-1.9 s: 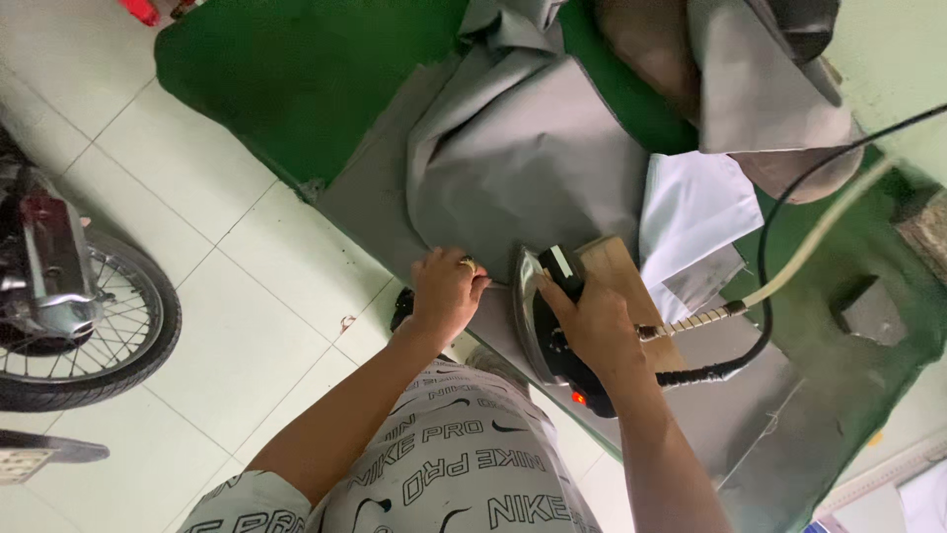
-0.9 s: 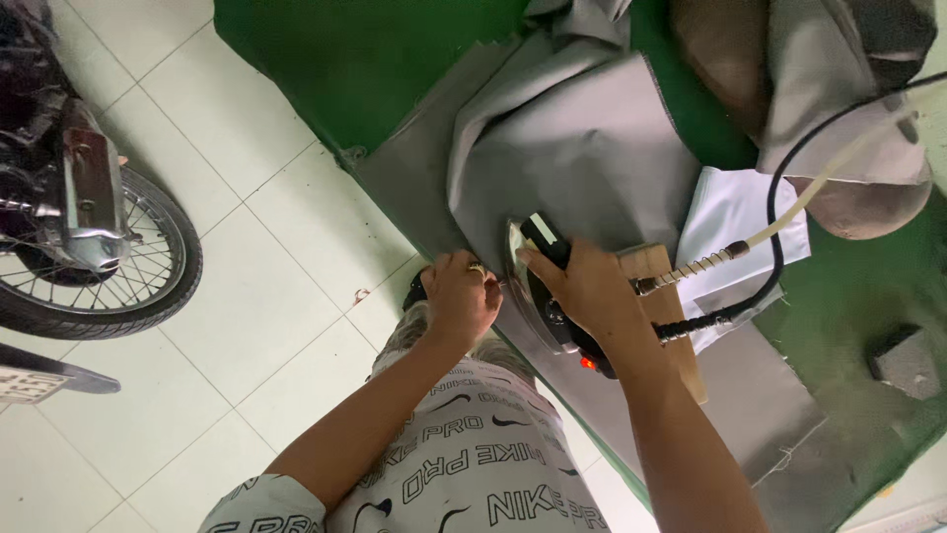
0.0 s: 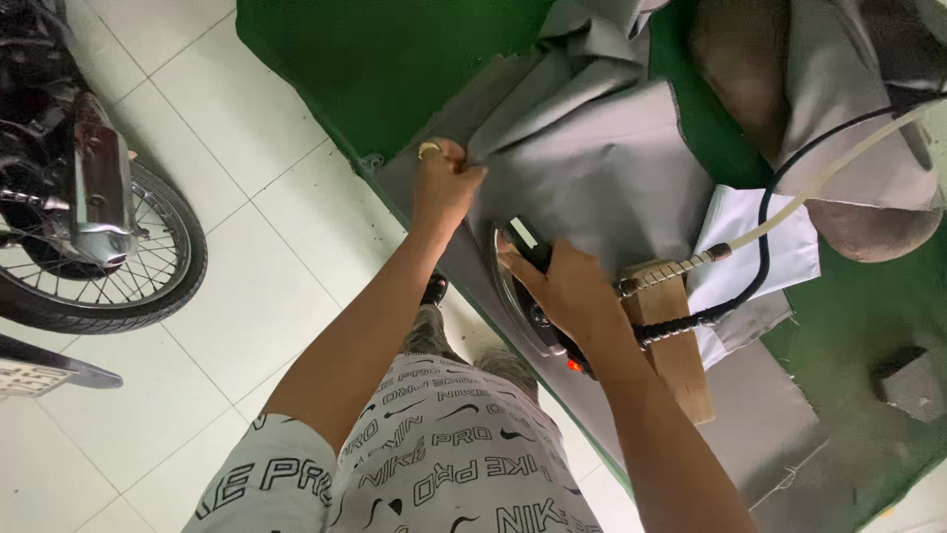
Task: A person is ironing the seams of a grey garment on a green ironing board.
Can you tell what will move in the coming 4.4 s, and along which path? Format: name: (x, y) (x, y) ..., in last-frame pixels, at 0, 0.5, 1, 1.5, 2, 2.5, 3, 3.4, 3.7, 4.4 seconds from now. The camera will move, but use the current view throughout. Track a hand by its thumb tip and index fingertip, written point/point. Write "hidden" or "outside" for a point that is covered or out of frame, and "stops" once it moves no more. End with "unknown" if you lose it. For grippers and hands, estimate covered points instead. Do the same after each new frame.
black steam iron: (545, 296) (532, 282) (526, 305) (557, 272) (555, 266) (540, 301) (547, 323) (547, 318) (541, 324) (528, 300)
left hand: (480, 166)/(467, 161) (472, 194)/(478, 165) (536, 212)/(562, 186) (544, 195)/(561, 162) (547, 194)/(563, 164) (549, 208)/(564, 178) (544, 218)/(562, 189) (539, 235)/(560, 195) (539, 228)/(560, 191) (532, 195)/(554, 171)
right hand: (505, 257)/(542, 268) (492, 236)/(535, 256) (522, 252)/(550, 284) (573, 207)/(576, 254) (572, 206)/(578, 248) (551, 240)/(555, 281) (555, 265)/(562, 306) (550, 261)/(564, 301) (543, 269)/(560, 304) (523, 242)/(553, 268)

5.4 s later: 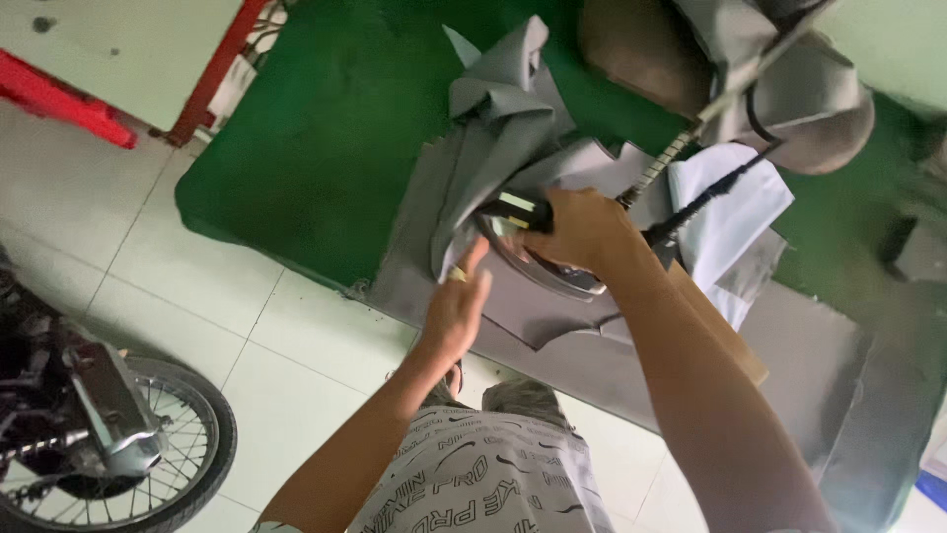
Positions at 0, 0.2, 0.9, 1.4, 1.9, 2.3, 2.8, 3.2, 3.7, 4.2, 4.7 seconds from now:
black steam iron: (559, 249) (572, 251) (553, 240) (525, 273) (563, 233) (521, 264) (498, 295) (466, 320) (506, 409) (680, 410) (648, 379)
grey garment with white pocket: (570, 175) (570, 175) (570, 175) (555, 179) (543, 161) (533, 180) (546, 237) stops
left hand: (489, 278)/(487, 240) (505, 303)/(493, 262) (494, 320)/(478, 293) (419, 252)/(408, 252) (436, 214)/(431, 214) (393, 250)/(391, 252) (379, 300)/(365, 292) (372, 366)/(356, 358) (334, 384)/(333, 374) (561, 363)/(542, 337) (551, 341)/(540, 337)
right hand: (524, 243)/(551, 219) (537, 253)/(556, 233) (533, 243)/(535, 230) (502, 282)/(508, 265) (538, 238)/(552, 228) (495, 271)/(499, 253) (473, 302)/(479, 293) (447, 333)/(454, 336) (463, 420)/(465, 401) (662, 397)/(681, 397) (636, 370)/(654, 354)

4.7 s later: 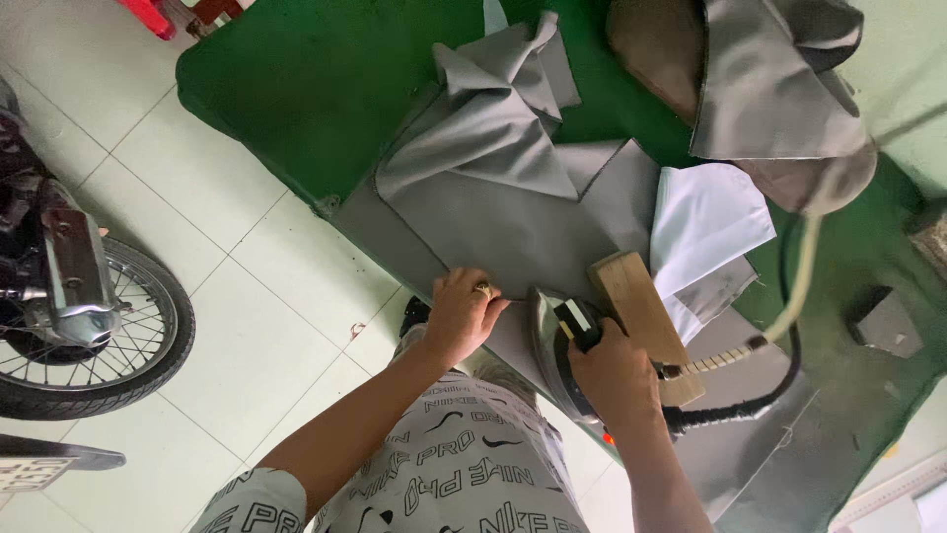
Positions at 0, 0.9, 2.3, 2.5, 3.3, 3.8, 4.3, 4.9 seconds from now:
black steam iron: (584, 358) (570, 341) (535, 315) (545, 314) (534, 318) (534, 327) (522, 325) (544, 380)
wooden clapper block: (647, 326) (647, 326) (647, 326) (647, 326) (666, 359) (494, 200) (465, 200) (419, 309)
left hand: (505, 303)/(496, 297) (481, 307)/(468, 299) (446, 238)/(443, 200) (469, 211)/(454, 182) (627, 351)/(690, 343) (482, 237)/(507, 175) (491, 229)/(493, 186) (446, 334)/(473, 305)
right hand: (574, 344)/(599, 338) (540, 331)/(565, 315) (505, 319)/(523, 300) (492, 319)/(528, 298) (479, 323)/(524, 320) (486, 306)/(518, 321) (486, 297)/(515, 318) (522, 342)/(547, 361)

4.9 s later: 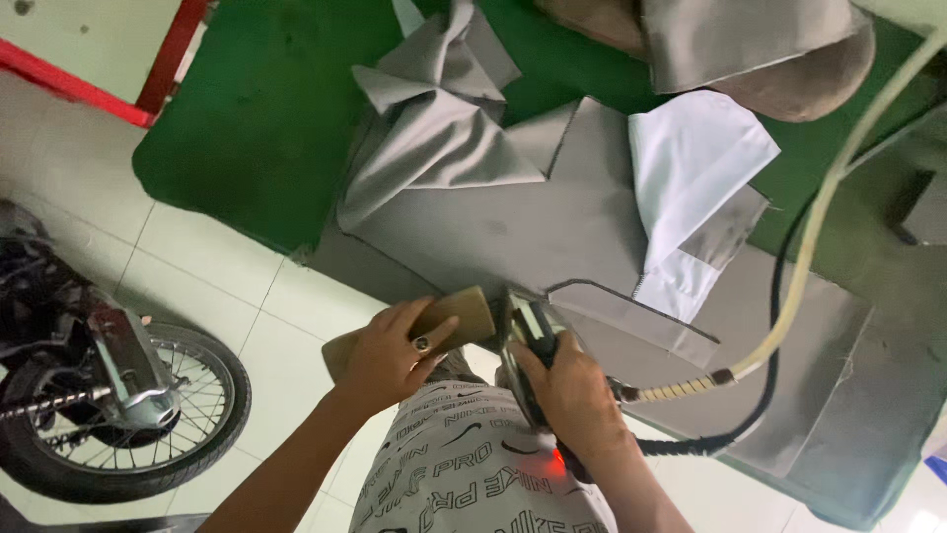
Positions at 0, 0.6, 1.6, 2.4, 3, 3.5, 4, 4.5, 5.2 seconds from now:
black steam iron: (547, 378) (602, 418) (559, 317) (617, 359) (632, 378) (585, 331) (537, 296) (508, 298) (483, 325)
wooden clapper block: (408, 335) (444, 317) (400, 323) (457, 300) (458, 299) (429, 307) (381, 300) (368, 269) (368, 268)
left hand: (441, 354)/(458, 319) (474, 339)/(498, 308) (431, 345)/(451, 312) (482, 330)/(512, 304) (485, 326)/(515, 299) (459, 332)/(484, 298) (421, 311)/(423, 274) (409, 273)/(401, 228) (412, 272)/(400, 230)
right hand: (514, 346)/(549, 356) (573, 386)/(605, 404) (511, 305)/(554, 299) (584, 321)/(625, 331) (598, 343)/(633, 365) (539, 290)/(586, 292) (480, 272)/(532, 265) (450, 281)/(506, 284) (428, 312)/(480, 307)

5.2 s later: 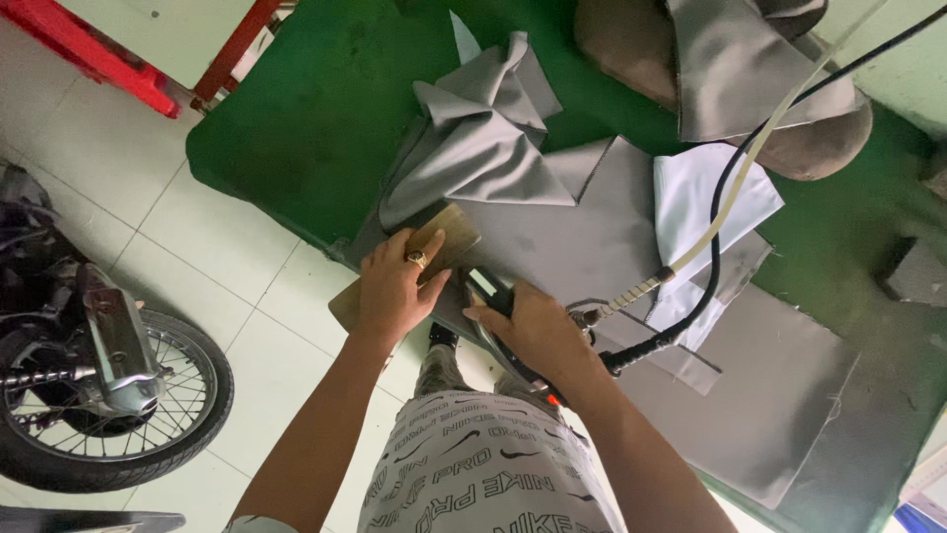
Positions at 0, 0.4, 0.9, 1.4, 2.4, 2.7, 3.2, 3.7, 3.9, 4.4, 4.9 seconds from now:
black steam iron: (515, 329) (508, 350) (517, 327) (518, 348) (599, 342) (595, 330) (604, 341) (595, 343) (607, 351) (638, 388) (657, 418)
wooden clapper block: (405, 266) (405, 266) (410, 265) (412, 267) (408, 266) (447, 299) (454, 319) (432, 325) (431, 326) (487, 307) (495, 309)
left hand: (446, 276)/(440, 235) (447, 272)/(442, 234) (447, 273)/(443, 234) (446, 271)/(443, 230) (451, 276)/(442, 235) (487, 317)/(493, 283) (481, 345)/(503, 317) (464, 350)/(482, 319) (464, 350)/(480, 317) (514, 341)/(541, 316) (523, 339)/(544, 316)
right hand: (467, 310)/(511, 313) (468, 318)/(508, 328) (495, 280)/(521, 297) (481, 321)/(509, 331) (569, 301)/(602, 319) (562, 294)/(590, 307) (575, 309)/(601, 316) (549, 318)/(583, 331) (568, 310)/(597, 334) (620, 346)/(639, 370) (634, 373)/(650, 403)

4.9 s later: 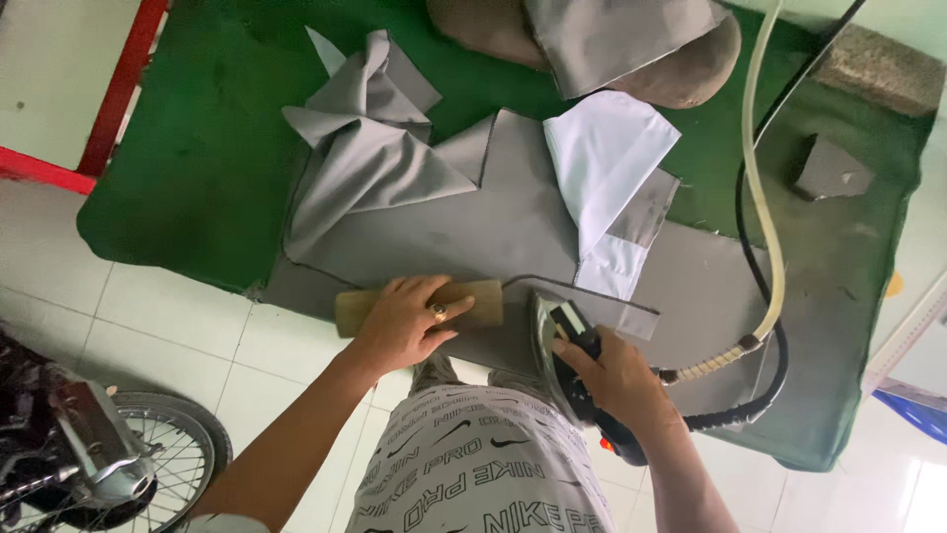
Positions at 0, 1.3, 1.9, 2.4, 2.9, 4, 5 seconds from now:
black steam iron: (589, 373) (535, 282) (639, 353) (703, 377) (736, 368) (657, 324) (697, 354)
wooden clapper block: (419, 308) (364, 250) (444, 275) (539, 296) (571, 307) (472, 298) (471, 297)
left hand: (454, 330)/(468, 302) (407, 254)/(398, 215) (483, 293)/(488, 259) (565, 332)/(555, 321) (596, 340)/(600, 321) (504, 322)/(523, 293) (506, 321)/(527, 289)
right hand: (556, 336)/(583, 360) (505, 235)/(540, 259) (615, 315)/(640, 331) (673, 354)/(699, 372) (715, 329)/(733, 361) (627, 310)/(645, 299) (673, 335)/(692, 341)

